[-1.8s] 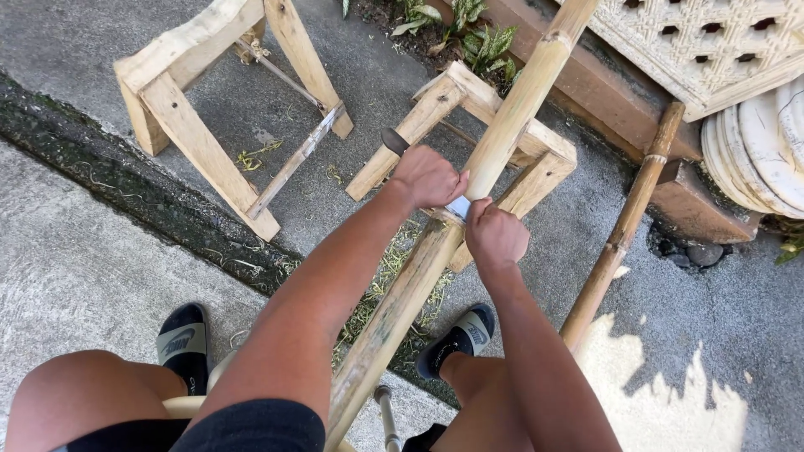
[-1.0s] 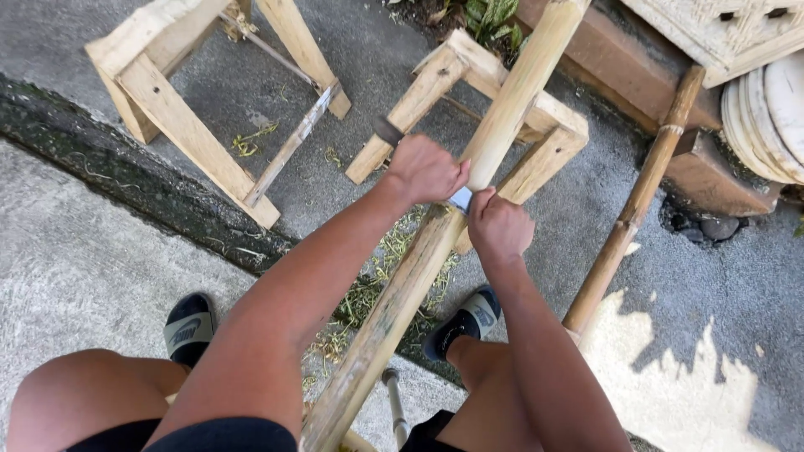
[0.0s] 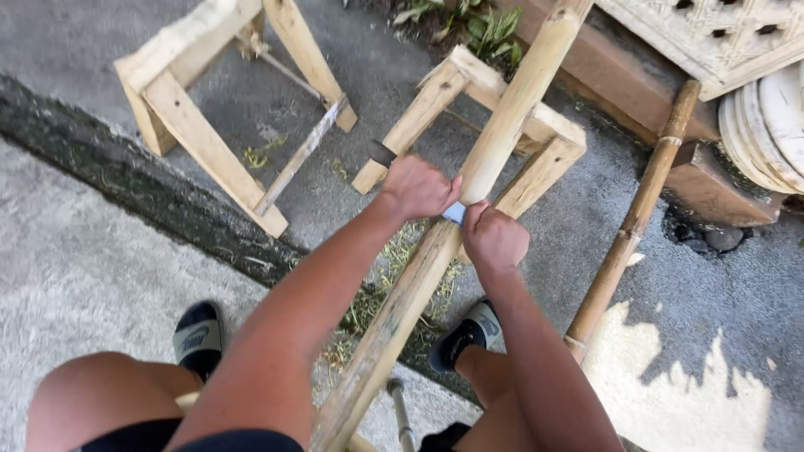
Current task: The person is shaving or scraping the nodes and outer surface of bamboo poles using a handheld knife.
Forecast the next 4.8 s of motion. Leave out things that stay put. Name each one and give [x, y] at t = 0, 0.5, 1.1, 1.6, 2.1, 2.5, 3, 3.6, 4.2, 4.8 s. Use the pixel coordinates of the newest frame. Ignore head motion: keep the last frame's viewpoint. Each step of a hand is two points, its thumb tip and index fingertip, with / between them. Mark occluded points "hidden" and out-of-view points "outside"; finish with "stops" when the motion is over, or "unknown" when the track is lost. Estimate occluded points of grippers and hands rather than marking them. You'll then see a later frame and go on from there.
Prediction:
knife with dark handle: [436, 198] [448, 188] [445, 199] [428, 214] [406, 246] [376, 287] [318, 361] [383, 263] [426, 183] [414, 205]
left hand: [461, 179]/[423, 197] [470, 175]/[433, 197] [465, 182]/[430, 204] [452, 200]/[419, 225] [425, 229]/[389, 252] [397, 271]/[363, 292] [340, 343]/[303, 369] [402, 246]/[367, 265] [451, 173]/[411, 194] [439, 190]/[403, 215]
right hand: [488, 196]/[482, 229] [492, 198]/[486, 230] [489, 200]/[485, 229] [474, 217]/[471, 250] [452, 246]/[450, 276] [421, 286]/[423, 310] [361, 358]/[368, 378] [399, 292]/[420, 302] [442, 209]/[455, 211] [435, 226]/[449, 234]

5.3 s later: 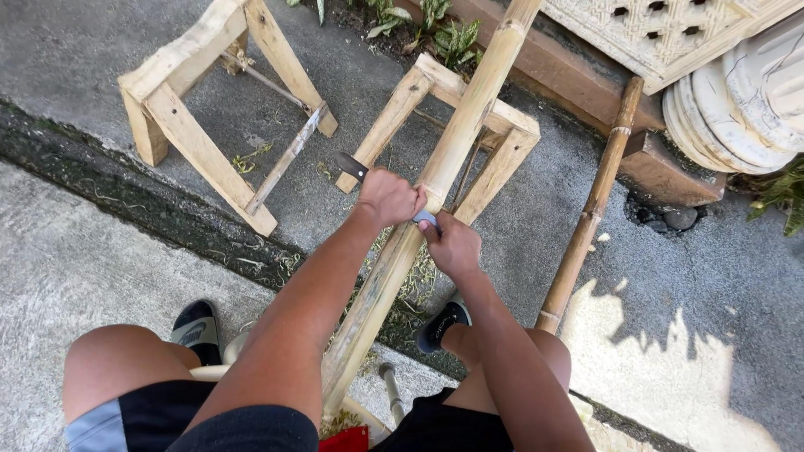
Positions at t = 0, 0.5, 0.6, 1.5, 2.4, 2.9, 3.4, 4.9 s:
knife with dark handle: [403, 203] [393, 228] [386, 241] [369, 289] [347, 325] [352, 305] [328, 340] [376, 255]
left hand: [422, 187]/[392, 213] [411, 214]/[382, 238] [403, 225]/[374, 248] [385, 276]/[357, 285] [365, 310]/[342, 329] [370, 290]/[345, 311] [352, 320]/[321, 343] [394, 246]/[366, 257]
right hand: [420, 224]/[436, 232] [411, 248]/[428, 256] [404, 260]/[421, 268] [387, 307]/[402, 309] [367, 344]/[384, 351] [371, 325]/[389, 331] [349, 358]/[364, 357] [394, 275]/[415, 282]

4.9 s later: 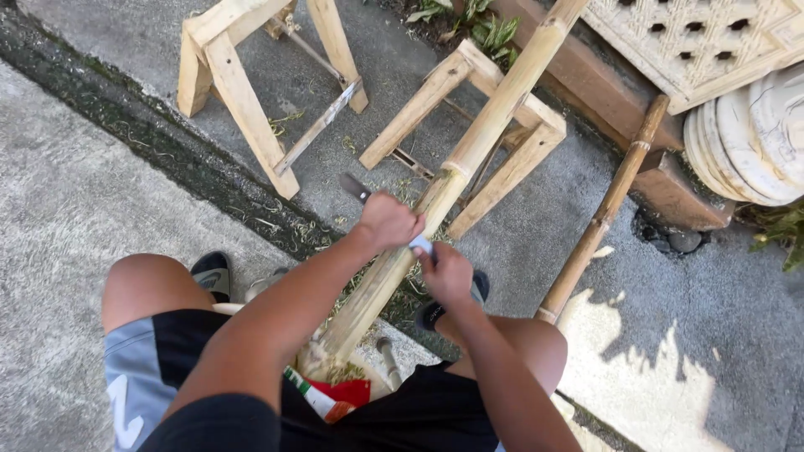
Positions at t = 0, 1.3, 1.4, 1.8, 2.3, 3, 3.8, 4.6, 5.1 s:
knife with dark handle: [401, 229] [431, 183] [434, 182] [433, 194] [413, 220] [402, 229] [382, 254] [364, 268] [363, 263]
left hand: [418, 223]/[390, 230] [454, 172]/[423, 187] [452, 172]/[421, 192] [451, 184]/[420, 201] [433, 209]/[402, 227] [420, 227]/[389, 231] [402, 245]/[371, 265] [387, 255]/[354, 275] [385, 257]/[355, 274]
right hand: [415, 249]/[433, 259] [446, 201]/[461, 213] [448, 199]/[461, 210] [444, 214]/[459, 227] [427, 239]/[444, 248] [419, 247]/[431, 258] [399, 274]/[415, 281] [384, 286]/[400, 289] [380, 287]/[398, 293]

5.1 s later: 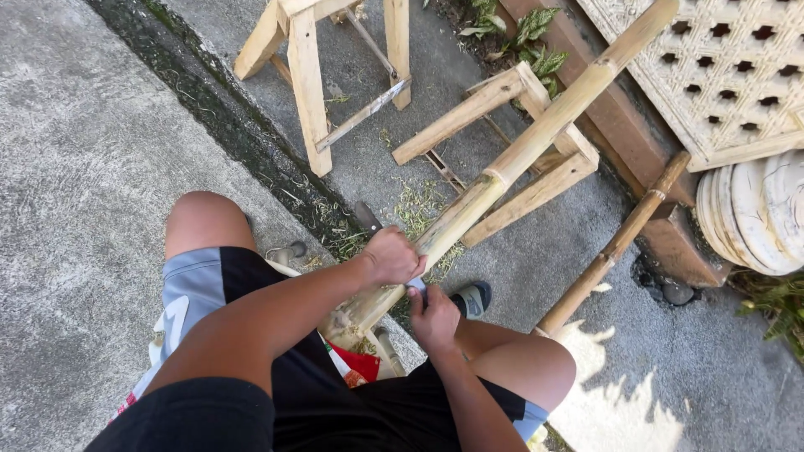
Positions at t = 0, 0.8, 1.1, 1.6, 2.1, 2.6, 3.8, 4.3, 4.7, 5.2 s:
knife with dark handle: [401, 265] [396, 269] [390, 273] [390, 271] [381, 276] [379, 277] [364, 289] [365, 285] [359, 289] [387, 267]
left hand: [423, 264]/[392, 273] [418, 265]/[390, 275] [413, 271]/[381, 284] [412, 265]/[385, 274] [398, 280]/[373, 281] [403, 270]/[375, 281] [385, 287]/[352, 298] [390, 280]/[363, 293] [381, 284]/[351, 294] [403, 271]/[375, 274]
right hand: [412, 291]/[426, 300] [406, 294]/[420, 305] [402, 298]/[415, 310] [400, 294]/[414, 306] [392, 305]/[403, 315] [394, 298]/[408, 308] [375, 314]/[391, 325] [380, 313]/[394, 325] [373, 315]/[386, 323] [394, 295]/[409, 309]

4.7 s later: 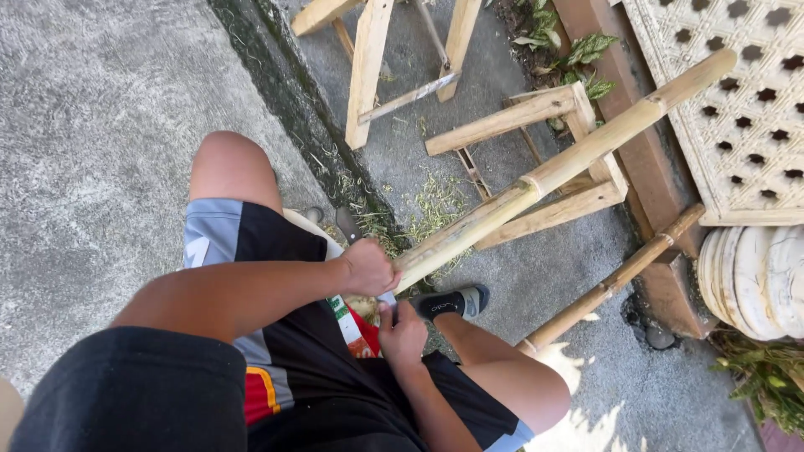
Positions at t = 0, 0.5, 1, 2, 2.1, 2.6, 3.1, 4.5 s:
knife with dark handle: [374, 274] [406, 257] [408, 258] [391, 271] [396, 268] [377, 280] [390, 273] [391, 285]
left hand: [397, 273]/[366, 278] [421, 264]/[393, 262] [428, 264]/[402, 264] [412, 271]/[380, 273] [416, 273]/[383, 279] [400, 278]/[374, 277] [409, 274]/[381, 279] [408, 286]/[377, 286]
right hand: [385, 302]/[396, 312] [408, 286]/[420, 302] [413, 286]/[422, 300] [399, 294]/[411, 307] [402, 293]/[414, 308] [389, 301]/[400, 310] [393, 304]/[404, 315] [397, 310]/[408, 317]

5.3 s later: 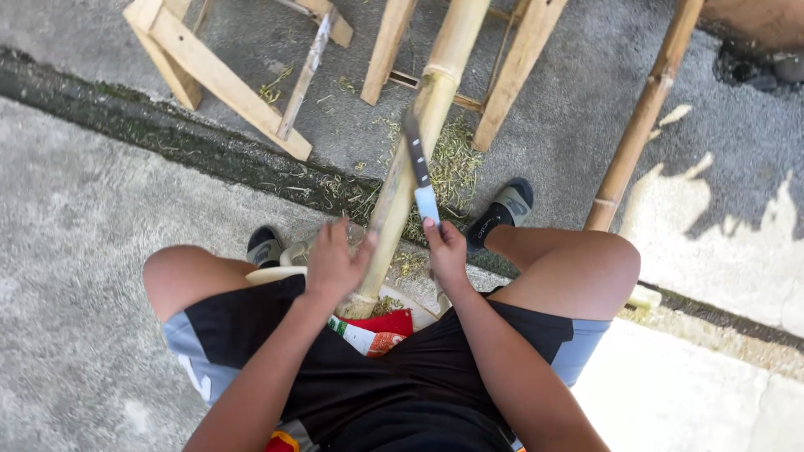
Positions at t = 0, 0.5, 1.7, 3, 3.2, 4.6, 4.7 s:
knife with dark handle: [422, 182] [397, 199] [425, 110] [393, 87] [404, 97] stops
pale scraped bamboo pole: [441, 77] [440, 81] [418, 119] [377, 100] stops
left hand: [367, 230]/[344, 217] [377, 245]/[362, 225] [376, 228]/[386, 238] [395, 109]/[388, 111] [426, 60]/[402, 90] [428, 72]/[398, 107] [423, 70]/[396, 105]
right hand: [424, 223]/[426, 241] [407, 222]/[416, 239] [445, 139]/[450, 163] [425, 97]/[456, 121] [423, 100]/[456, 119] [431, 83]/[449, 122] [431, 87]/[448, 126]

